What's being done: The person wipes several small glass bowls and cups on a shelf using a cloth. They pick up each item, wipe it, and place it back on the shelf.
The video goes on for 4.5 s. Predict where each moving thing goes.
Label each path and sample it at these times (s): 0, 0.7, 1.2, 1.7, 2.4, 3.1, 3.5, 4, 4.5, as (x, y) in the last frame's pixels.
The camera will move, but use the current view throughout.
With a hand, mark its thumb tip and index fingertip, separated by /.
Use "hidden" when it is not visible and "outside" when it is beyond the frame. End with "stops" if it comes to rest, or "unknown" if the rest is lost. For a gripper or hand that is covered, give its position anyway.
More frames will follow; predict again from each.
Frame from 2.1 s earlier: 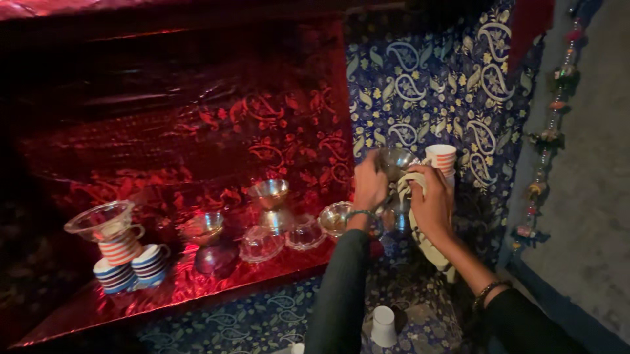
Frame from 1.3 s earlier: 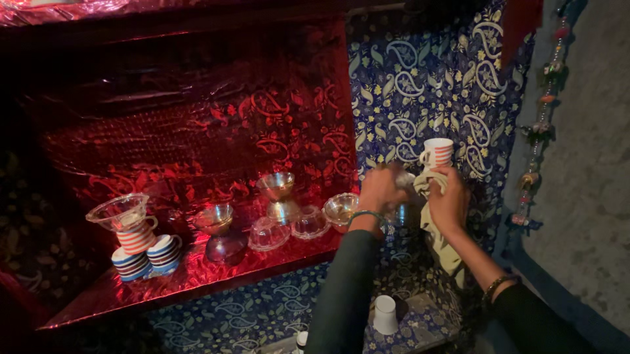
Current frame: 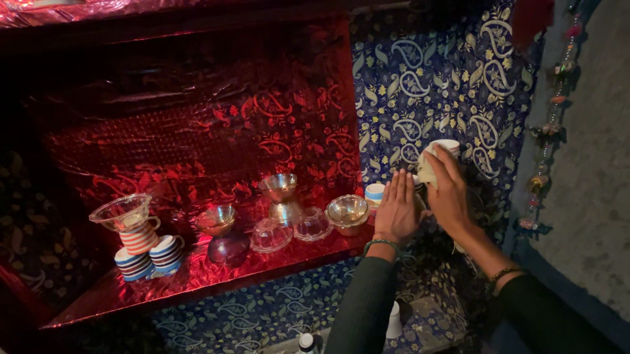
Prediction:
pale cleaning cloth: (426, 171) (403, 170) (375, 186) (374, 185) (378, 185) (387, 209) (377, 198) (371, 186) (379, 211)
smooth amber glass bowl: (346, 209) (346, 209) (352, 209) (357, 208) (356, 202) (361, 188) stops
left hand: (429, 211)/(407, 173) (400, 196)/(386, 167) (369, 208)/(361, 189) (370, 220)/(368, 218) (377, 208)/(371, 203) (357, 176)/(364, 180) (352, 177)/(357, 177) stops
right hand: (432, 180)/(428, 152) (408, 182)/(403, 155) (376, 196)/(375, 165) (376, 195)/(377, 165) (384, 194)/(384, 165) (374, 179)/(366, 159) (368, 184)/(357, 166) (370, 200)/(360, 175) (372, 188)/(364, 163)

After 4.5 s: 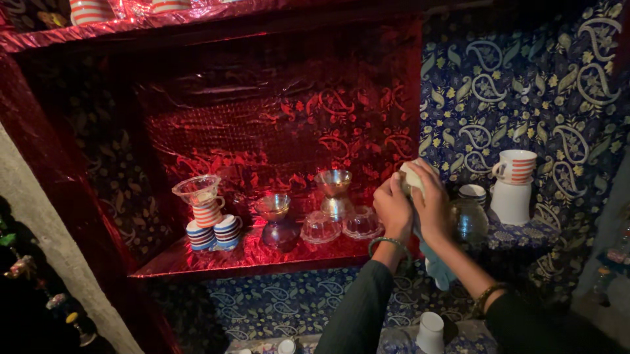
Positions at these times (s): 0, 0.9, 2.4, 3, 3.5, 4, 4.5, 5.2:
pale cleaning cloth: (419, 211) (431, 240) (414, 182) (410, 189) (424, 231) (423, 230) (424, 231) (430, 237)
left hand: (396, 173)/(400, 174) (398, 174)/(404, 180) (397, 175)/(403, 175) (393, 184)/(399, 181) (406, 186)/(408, 177) stops
right hand: (416, 188)/(410, 163) (413, 181)/(403, 163) (417, 193)/(401, 167) (421, 196)/(399, 169) (417, 190)/(403, 165) (417, 194)/(406, 170) (422, 197)/(414, 169) (414, 191)/(403, 174)

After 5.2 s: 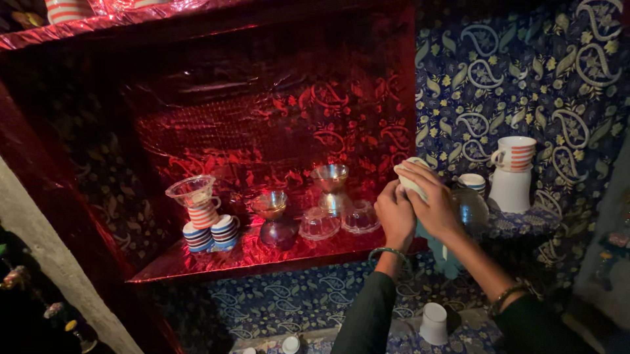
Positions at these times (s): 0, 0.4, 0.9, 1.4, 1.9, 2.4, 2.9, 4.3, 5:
pale cleaning cloth: (428, 234) (434, 241) (433, 237) (438, 238) (433, 228) (436, 234) (435, 228) (416, 170) (434, 222)
left hand: (400, 185)/(403, 179) (401, 183)/(404, 180) (402, 185)/(403, 181) (403, 188)/(403, 183) (396, 183)/(400, 179) (400, 178)/(410, 167) (398, 182)/(403, 171) (404, 182)/(406, 169) (393, 177)/(398, 166)
right hand: (410, 188)/(399, 171) (411, 182)/(403, 162) (411, 178)/(404, 163) (415, 177)/(407, 166) (417, 175)/(407, 166) (426, 172)/(418, 155) (423, 173)/(418, 154) (413, 185)/(404, 161) (433, 166)/(427, 157)

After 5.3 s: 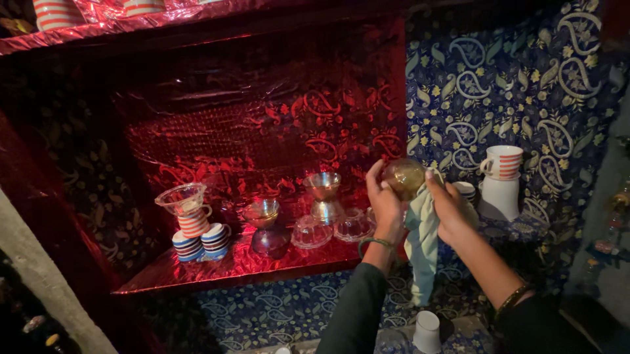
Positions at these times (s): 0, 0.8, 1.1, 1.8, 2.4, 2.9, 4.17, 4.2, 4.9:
pale cleaning cloth: (422, 234) (423, 229) (432, 230) (434, 225) (429, 224) (435, 225) (426, 226) (424, 226) (432, 231)
left hand: (384, 181)/(382, 162) (406, 155)/(403, 171) (399, 155)/(402, 176) (395, 160)/(403, 174) (393, 159)/(400, 174) (397, 155)/(405, 171) (394, 160)/(407, 179) stops
right hand: (432, 178)/(426, 182) (423, 174)/(414, 168) (410, 175)/(406, 167) (417, 171)/(411, 166) (418, 170)/(409, 164) (421, 171)/(413, 167) (417, 169)/(411, 164) (417, 168)/(411, 162) (416, 174)/(416, 164)

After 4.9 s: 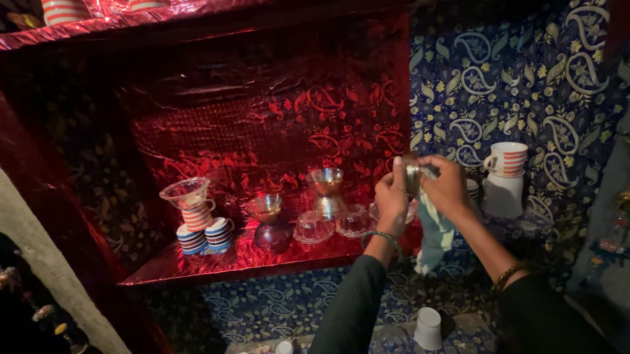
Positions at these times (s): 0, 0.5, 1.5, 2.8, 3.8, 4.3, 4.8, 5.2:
pale cleaning cloth: (434, 230) (423, 223) (430, 228) (483, 226) (491, 189) (480, 179) (419, 202) (422, 221)
smooth amber glass bowl: (411, 174) (406, 171) (400, 178) (442, 185) (472, 204) (468, 206) stops
left hand: (396, 159)/(410, 180) (398, 161)/(399, 160) (390, 157)/(403, 173) (458, 184)/(428, 161) (482, 200)/(462, 172) (479, 202)/(457, 170) (411, 217)/(405, 203) (403, 217)/(402, 215)
right hand: (418, 173)/(418, 163) (414, 166)/(408, 156) (408, 177)/(404, 169) (483, 178)/(478, 165) (496, 195)/(495, 180) (489, 185)/(484, 169) (423, 188)/(419, 173) (424, 188)/(420, 175)

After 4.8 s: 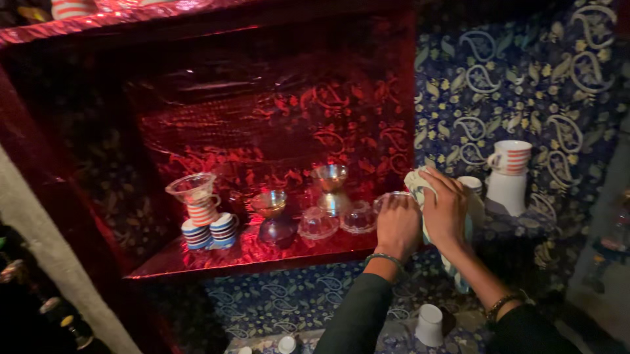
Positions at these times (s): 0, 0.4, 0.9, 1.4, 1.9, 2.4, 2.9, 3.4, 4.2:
pale cleaning cloth: (423, 202) (426, 221) (428, 222) (427, 214) (435, 235) (438, 244) (434, 245) (426, 247) (438, 248)
clear scalloped glass bowl: (394, 204) (390, 208) (392, 209) (405, 201) (404, 187) (404, 180) (403, 179) (397, 177) (407, 177)
left hand: (415, 216)/(409, 202) (407, 216)/(406, 214) (411, 227)/(410, 225) (405, 188)/(408, 189) (400, 188)/(404, 190) (408, 191)/(404, 180) (407, 189)/(406, 184) (404, 190)/(401, 183) (413, 191)/(410, 183)
right hand: (427, 187)/(423, 172) (428, 187)/(425, 174) (431, 187)/(428, 175) (436, 177)/(434, 162) (409, 179)/(401, 163) (413, 180)/(404, 170) (413, 183)/(400, 167) (416, 195)/(409, 175) (418, 182)/(410, 167)

